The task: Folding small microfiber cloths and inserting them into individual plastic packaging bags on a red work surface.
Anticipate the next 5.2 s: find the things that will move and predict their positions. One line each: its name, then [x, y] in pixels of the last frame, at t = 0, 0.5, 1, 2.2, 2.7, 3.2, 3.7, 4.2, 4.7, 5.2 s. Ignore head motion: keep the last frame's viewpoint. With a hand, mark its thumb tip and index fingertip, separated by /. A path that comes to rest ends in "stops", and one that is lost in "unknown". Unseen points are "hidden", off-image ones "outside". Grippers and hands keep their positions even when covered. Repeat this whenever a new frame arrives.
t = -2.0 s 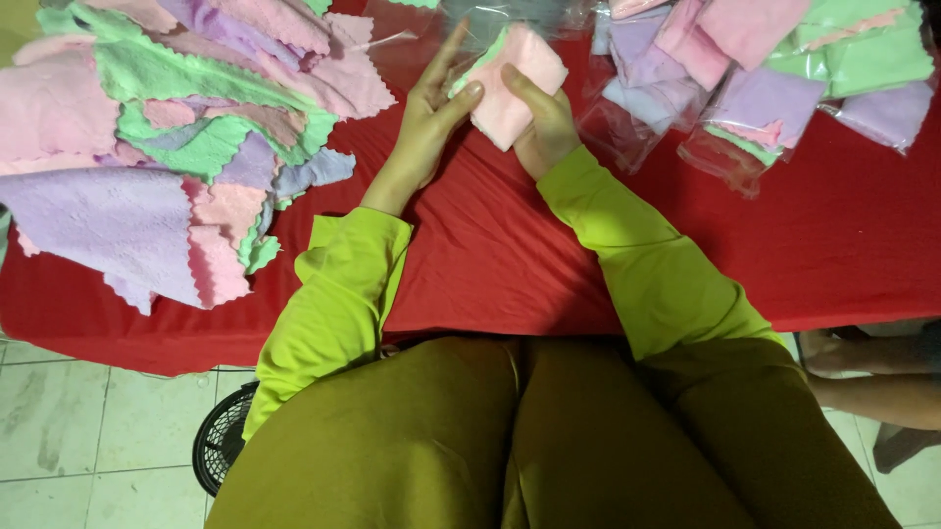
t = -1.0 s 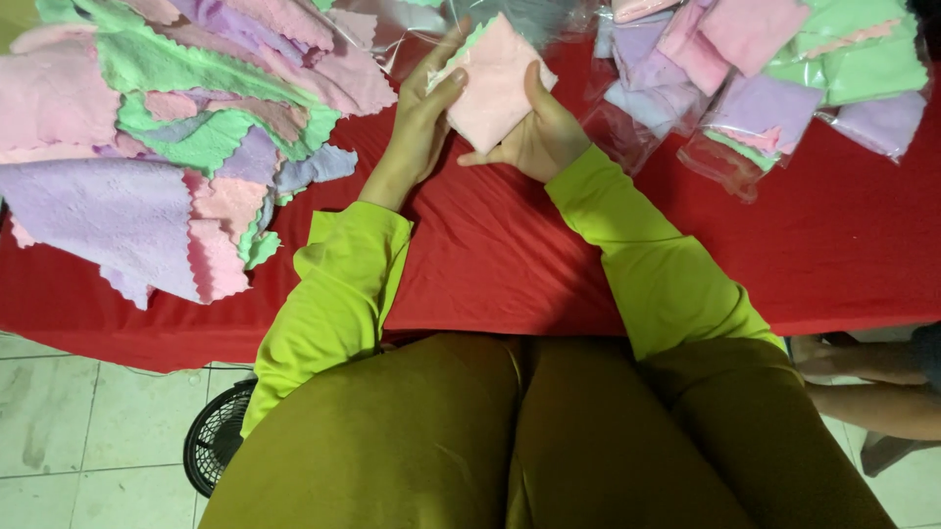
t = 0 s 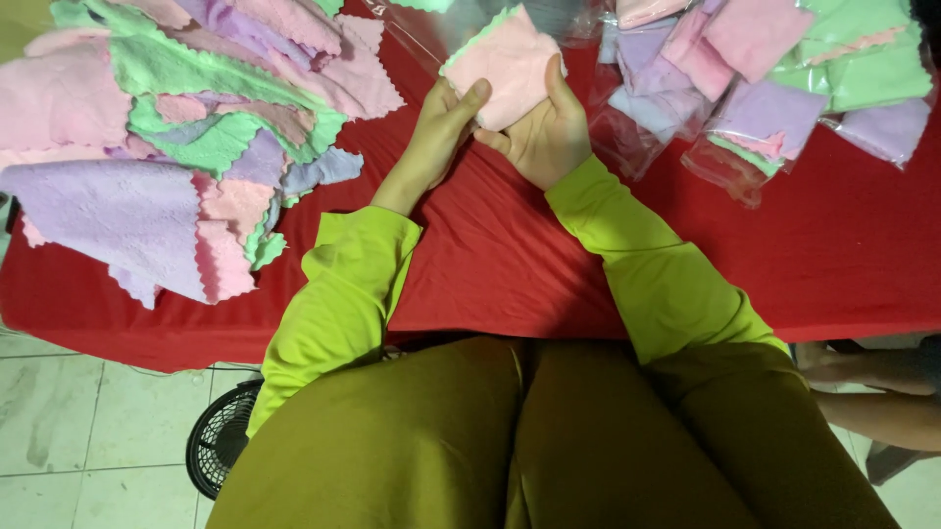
pink and green microfiber cloth: [501, 68] [479, 87] [467, 65] [472, 81] [475, 70] [474, 52] [467, 60] [407, 49] hidden hidden
clear plastic bag: [448, 35] [436, 58] [447, 47] [458, 65] [463, 62] [471, 52] [470, 60] [423, 52] hidden hidden
pink and lavender microfiber cloth: [356, 75] [356, 75] [356, 75] [356, 75] [356, 75] [356, 75] [356, 75] [356, 75] [356, 75] [362, 47]
left hand: [485, 82]/[499, 55] [478, 77]/[458, 24] [470, 73]/[467, 45] [465, 67]/[437, 15] [454, 60]/[423, 13] [491, 90]/[495, 64] [518, 113]/[520, 102] [457, 74]/[457, 42] [428, 101]/[378, 73] [402, 76]/[423, 55]
right hand: [554, 59]/[491, 49] [497, 82]/[460, 89] [491, 96]/[473, 76] [475, 118]/[481, 90] [465, 120]/[493, 66] [502, 88]/[482, 71] [497, 94]/[479, 71] [512, 71]/[522, 41] [667, 12]/[666, 7] [496, 115]/[520, 43]

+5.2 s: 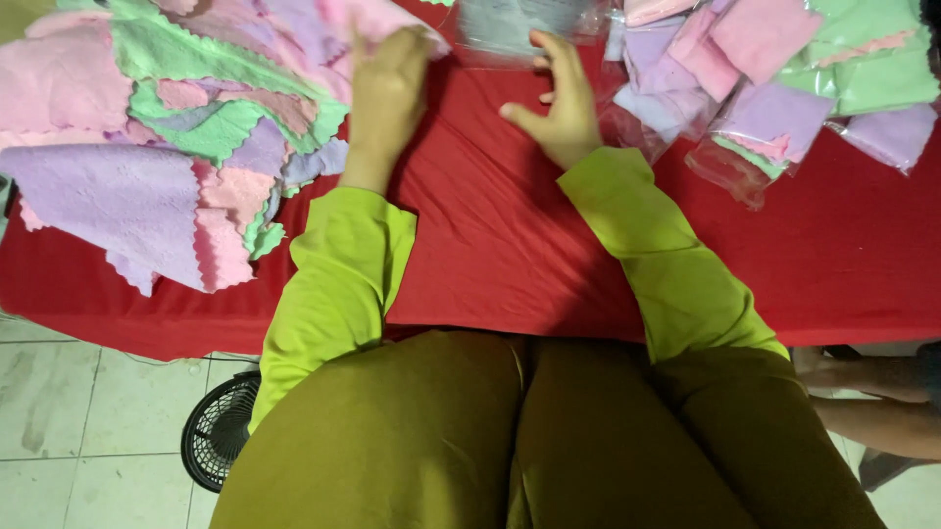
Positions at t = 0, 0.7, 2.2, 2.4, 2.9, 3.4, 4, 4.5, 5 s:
pink and lavender microfiber cloth: [375, 23] [499, 75] [487, 120] [484, 120] [451, 118] [448, 120] [464, 117] stops
left hand: [411, 65]/[433, 44] [405, 30]/outside [471, 125]/[437, 79] [469, 110]/[429, 76] [444, 97]/[447, 58] [412, 155]/[445, 142] [458, 103]/[435, 106] [502, 128]/[497, 88] [485, 91]/[467, 60]

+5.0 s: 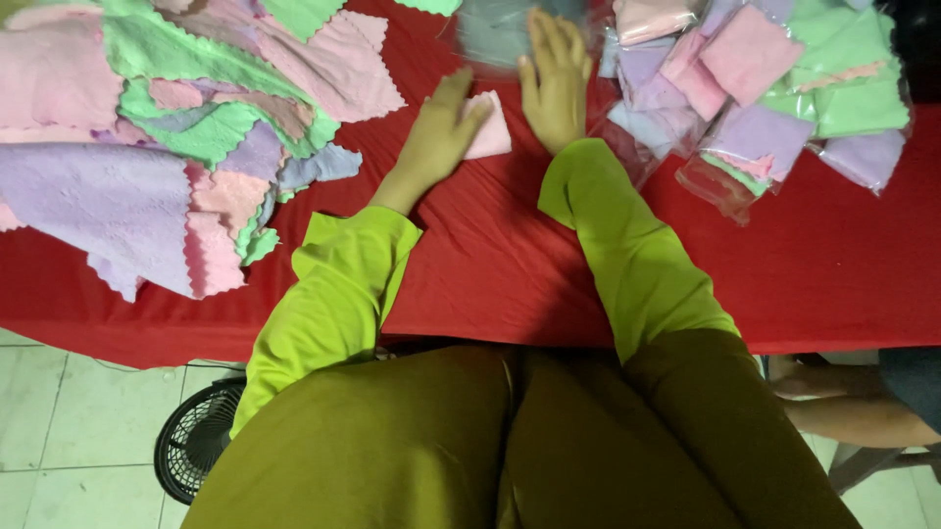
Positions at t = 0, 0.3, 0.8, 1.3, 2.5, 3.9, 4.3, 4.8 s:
pink and lavender microfiber cloth: [476, 126] [476, 126] [476, 126] [476, 126] [476, 126] [476, 126] [476, 126] [476, 107]
clear plastic bag: hidden [430, 48] [456, 57] [423, 66] [476, 72] [494, 58] [470, 77] [413, 54]
left hand: [485, 100]/[465, 69] [427, 51]/[423, 30] [381, 37]/[423, 9] [433, 47]/[432, 46] [454, 47]/[476, 50] [471, 65]/[457, 49] [457, 62]/[450, 55] [407, 32]/[384, 15]
right hand: [523, 57]/[528, 15] [487, 118]/[468, 98] [499, 96]/[485, 60] [506, 91]/[477, 67] [502, 81]/[499, 43] [533, 58]/[525, 52] [512, 79]/[517, 44] [483, 109]/[495, 97]

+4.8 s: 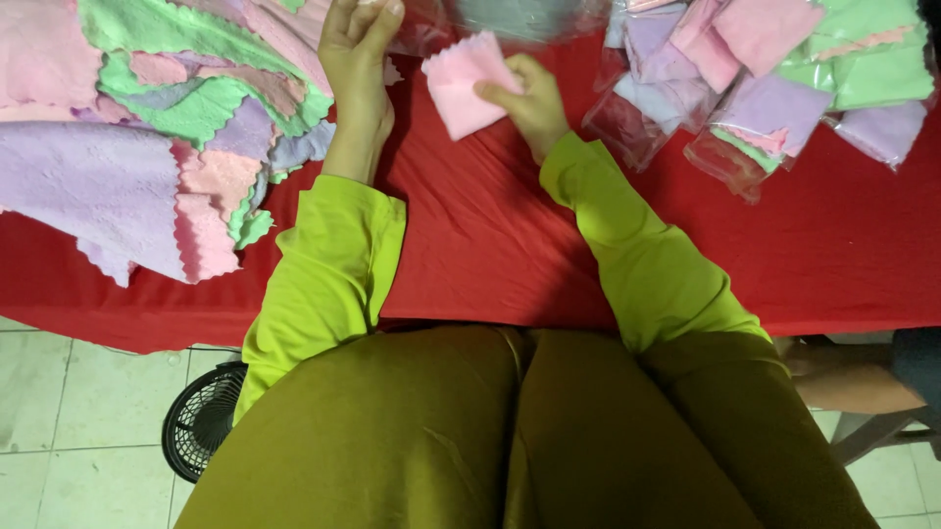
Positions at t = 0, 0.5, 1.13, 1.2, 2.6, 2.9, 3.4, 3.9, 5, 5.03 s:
pink and lavender microfiber cloth: [470, 85] [514, 62] [511, 80] [511, 84] [533, 50] [526, 55] [479, 65] [456, 46] [402, 16] [405, 16]
clear plastic bag: [404, 29] [440, 29] [445, 55] [447, 57] [449, 30] [458, 30] [434, 32] [445, 37] [421, 27] [424, 27]
left hand: [397, 5]/outside [402, 2]/[391, 0] [425, 9]/[432, 5] [426, 9]/[431, 9] [468, 52]/[471, 27] [490, 61]/[475, 14] [471, 53]/outside [454, 44]/[437, 20] [450, 39]/[445, 14] [453, 42]/[450, 20]
right hand: [479, 87]/[492, 75] [517, 47]/[508, 25] [503, 50]/[513, 41] [499, 57]/[514, 47] [508, 63]/outside [510, 47]/outside [506, 40]/[478, 43] [495, 58]/[475, 47] [510, 51]/[512, 27] [509, 46]/[521, 18]

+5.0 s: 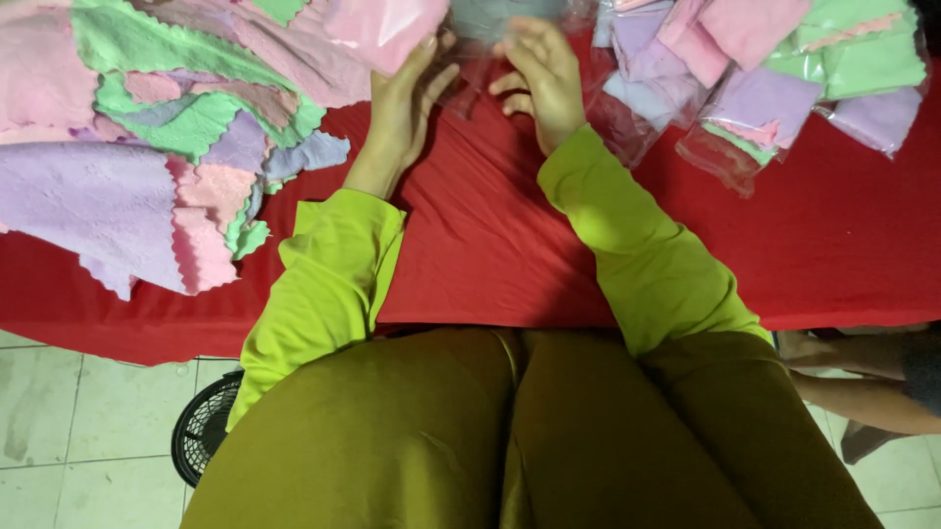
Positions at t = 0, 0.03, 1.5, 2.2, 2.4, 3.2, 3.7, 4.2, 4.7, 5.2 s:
pink and lavender microfiber cloth: [326, 63] [326, 63] [472, 54] [480, 95] [479, 97] [467, 98] [433, 104] [439, 107] [461, 104] [461, 110]
left hand: [437, 43]/[432, 19] [441, 46]/[437, 24] [363, 63]/outside [425, 45]/outside [427, 63]/[416, 25] [463, 133]/[430, 61] [417, 80]/[413, 40] [415, 158]/[444, 140] [452, 87]/[438, 85] [475, 109]/[481, 89]
right hand: [498, 52]/[499, 29] [496, 48]/[508, 19] [568, 33]/outside [470, 84]/[475, 52] [458, 121]/[453, 83] [521, 109]/[549, 116] [428, 148]/[427, 144] [495, 116]/[453, 123] [481, 85]/[482, 87] [484, 88]/[492, 73]

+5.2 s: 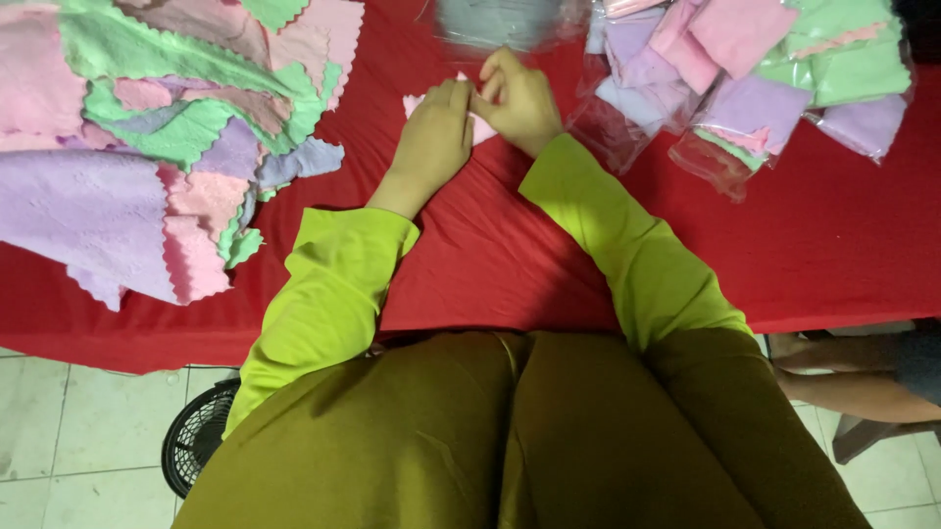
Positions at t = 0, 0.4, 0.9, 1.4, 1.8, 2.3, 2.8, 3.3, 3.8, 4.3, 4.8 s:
pink and lavender microfiber cloth: [453, 115] [459, 118] [445, 118] [445, 118] [445, 118] [475, 81] [475, 93] [499, 66] [514, 54] [493, 72] [458, 64]
clear plastic bag: hidden hidden [384, 40] [469, 59] [437, 47] [407, 31] [409, 36] [433, 36] [419, 43] stops
left hand: [467, 114]/[473, 94] [471, 123]/[470, 86] [398, 31]/outside [446, 64]/[432, 13] [421, 43]/[411, 31] [395, 28]/[382, 21] [435, 44]/[431, 19] [457, 66]/[450, 25] [454, 67]/[457, 37] [472, 72]/[448, 11] [439, 54]/[445, 19]
right hand: [476, 93]/[484, 78] [516, 44]/[524, 21] [457, 105]/[437, 86] [462, 86]/[457, 64] [458, 99]/[484, 88] [478, 76]/[468, 59] [467, 81]/[463, 57] [494, 53]/[520, 6] [493, 67]/outside [519, 27]/[488, 17] [494, 44]/[466, 40]

